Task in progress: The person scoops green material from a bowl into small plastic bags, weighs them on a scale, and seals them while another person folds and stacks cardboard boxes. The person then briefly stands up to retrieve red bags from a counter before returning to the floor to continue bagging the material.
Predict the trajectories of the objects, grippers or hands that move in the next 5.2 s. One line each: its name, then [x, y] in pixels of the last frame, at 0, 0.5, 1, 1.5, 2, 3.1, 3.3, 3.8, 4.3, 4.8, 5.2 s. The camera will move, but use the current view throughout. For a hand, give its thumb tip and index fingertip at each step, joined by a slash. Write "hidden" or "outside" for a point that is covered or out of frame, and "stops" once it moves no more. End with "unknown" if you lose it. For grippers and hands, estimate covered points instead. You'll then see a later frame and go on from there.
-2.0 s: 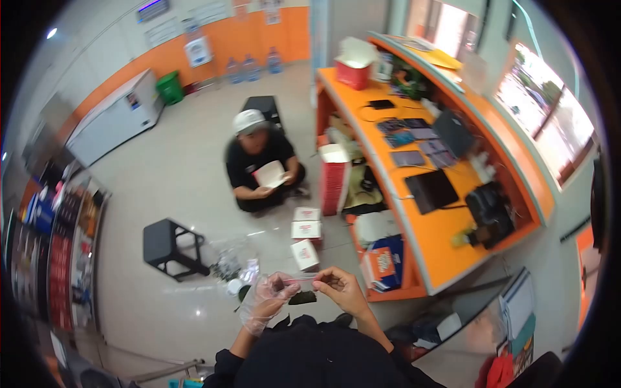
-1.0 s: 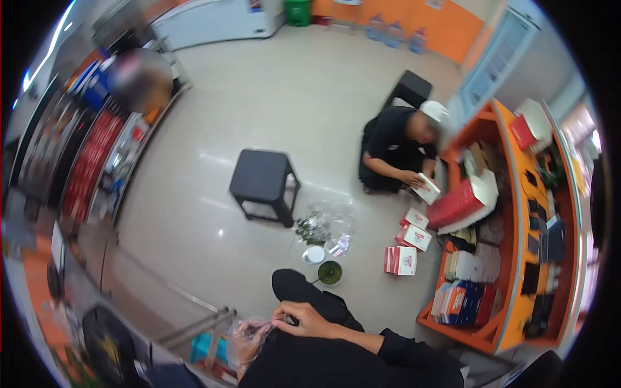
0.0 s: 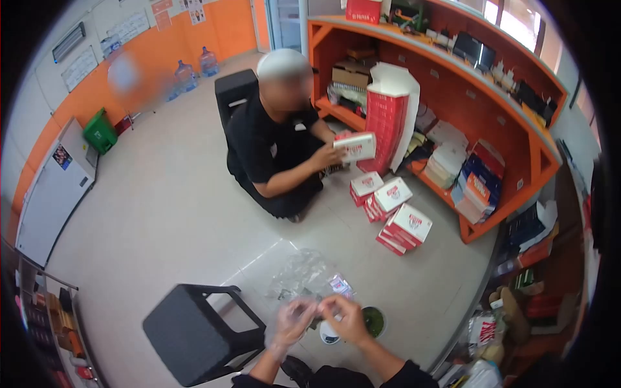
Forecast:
small clear zip bag with green paste: [316, 316] [345, 311] outside outside [336, 374] hidden hidden hidden hidden hidden hidden
small clear zip bag: hidden hidden hidden hidden hidden [344, 298] [342, 300] [347, 357] [333, 345] [349, 363] [351, 360]
black long-handled spoon: [371, 324] [371, 324] [371, 324] [371, 324] [371, 324] [371, 324] [371, 324] [371, 324] [368, 342] [366, 355] [366, 355]
left hand: [315, 308]/[315, 305] [343, 302]/[342, 303] outside outside [336, 371]/[338, 370] [266, 327]/[265, 320] [276, 326]/[275, 319] [342, 356]/[345, 347] [341, 347]/[339, 343] [352, 364]/[353, 364] [347, 358]/[344, 357]
right hand: [322, 307]/[323, 306] [347, 304]/[347, 302] outside/[376, 385] outside [345, 378]/[345, 378] [342, 305]/[343, 303] [338, 307]/[339, 305] [347, 364]/[349, 365] [360, 361]/[361, 362] [354, 364]/[354, 365] [352, 364]/[356, 366]

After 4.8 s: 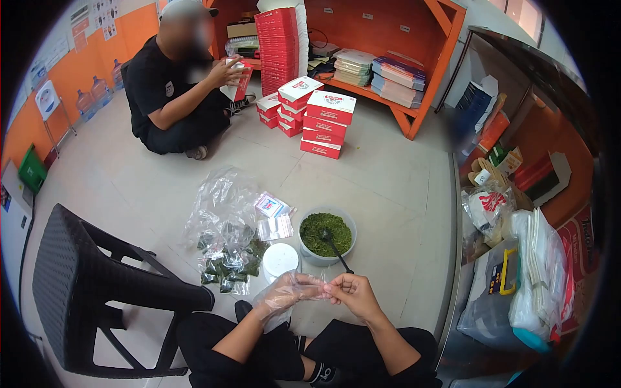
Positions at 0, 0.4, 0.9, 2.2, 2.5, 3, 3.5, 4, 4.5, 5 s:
small clear zip bag: [316, 289] [317, 282] [301, 276] [285, 257] [274, 257] [274, 276] [281, 269] [271, 269] stops
black long-handled spoon: [336, 251] [336, 251] [336, 251] [336, 247] [333, 258] [339, 288] [339, 281] [338, 283] [323, 294] [338, 296]
left hand: [322, 286]/[325, 289] [310, 280]/[303, 280] [307, 281]/[305, 277] [297, 264]/[289, 247] [289, 261]/[279, 243] [289, 283]/[278, 262] [296, 277]/[287, 257] [288, 275]/[269, 248] [280, 269]/[264, 249] [280, 269]/[266, 250]
right hand: [327, 287]/[329, 290] [325, 290]/[332, 291] [335, 271]/[335, 266] [354, 261]/[346, 249] [348, 274]/[343, 265] [347, 302]/[350, 301] [348, 298]/[347, 291] [351, 299]/[351, 293] [340, 306]/[338, 301] [359, 303]/[353, 300]

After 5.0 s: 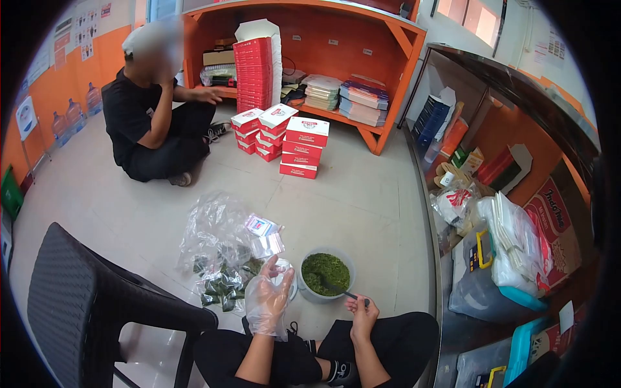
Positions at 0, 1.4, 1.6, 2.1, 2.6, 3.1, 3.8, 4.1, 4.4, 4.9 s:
small clear zip bag: [279, 273] [313, 264] [330, 258] [336, 263] [333, 262] [328, 259] [331, 265] [334, 263] [332, 267] [339, 260]
black long-handled spoon: [342, 291] [363, 263] [369, 257] [358, 268] [351, 271] [360, 267] hidden hidden hidden hidden
left hand: [291, 272]/[274, 258] [322, 271]/[315, 255] [341, 264]/[333, 251] [343, 269]/[332, 255] [341, 270]/[329, 256] [336, 265]/[326, 253] [333, 268]/[329, 253] [336, 269]/[333, 250] [331, 281]/[323, 254] [319, 269]/[318, 263]
right hand: [360, 296]/[353, 295] [401, 271]/[394, 271] [412, 262]/[403, 263] [391, 276]/[388, 273] [379, 284]/[379, 279] [391, 277]/[388, 274] [337, 271]/[344, 268] [337, 268]/[343, 267] [342, 269]/[345, 267] [355, 261]/[358, 259]

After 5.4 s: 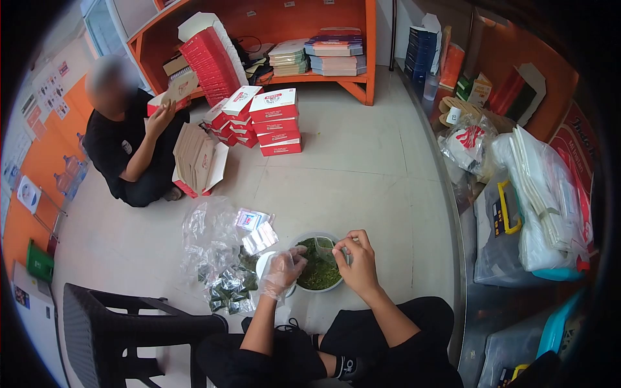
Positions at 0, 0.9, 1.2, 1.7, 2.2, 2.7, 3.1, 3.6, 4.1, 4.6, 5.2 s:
small clear zip bag: [319, 252] [306, 254] [306, 255] [304, 256] [311, 252] [300, 282] [274, 287] [238, 298] [249, 291] [235, 281] [235, 281]
left hand: [307, 261]/[304, 261] [303, 250]/[297, 236] [303, 258]/[297, 230] [311, 261]/[292, 231] [307, 260]/[303, 246] [235, 255]/[233, 245] [193, 264]/[191, 253] [179, 270]/[179, 260] [181, 270]/[180, 260] [184, 270]/[183, 260] [188, 269]/[186, 260]
right hand: [336, 253]/[339, 250] [327, 247]/[328, 247] [325, 250]/[327, 249] [327, 248]/[329, 248] [338, 238]/[340, 239] [323, 254]/[325, 252] [310, 262]/[313, 262] [266, 293]/[268, 292] [280, 281]/[283, 279] [295, 274]/[296, 274] [314, 301]/[315, 303]

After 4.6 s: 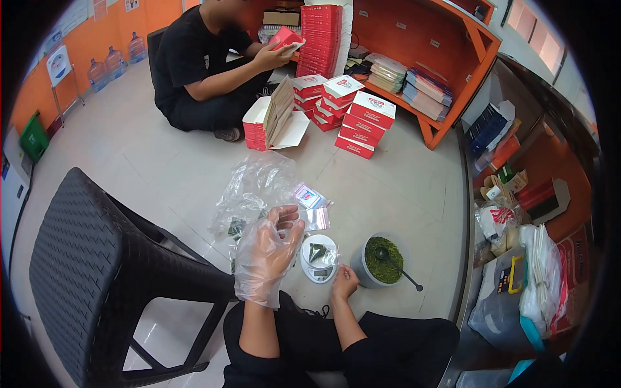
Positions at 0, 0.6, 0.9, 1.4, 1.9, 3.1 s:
small clear zip bag: [319, 252] [319, 252] [319, 252] [329, 255] [453, 281] [458, 275]
left hand: [304, 224]/[294, 211] [304, 224]/[294, 212] [299, 221]/[290, 210] [303, 223]/[296, 214] [391, 262]/[388, 261] [391, 263]/[389, 262]
right hand: [342, 265]/[341, 265] [353, 295]/[351, 297] [342, 284]/[340, 286] [335, 260]/[338, 263] [407, 263]/[405, 263] [402, 266]/[401, 264]

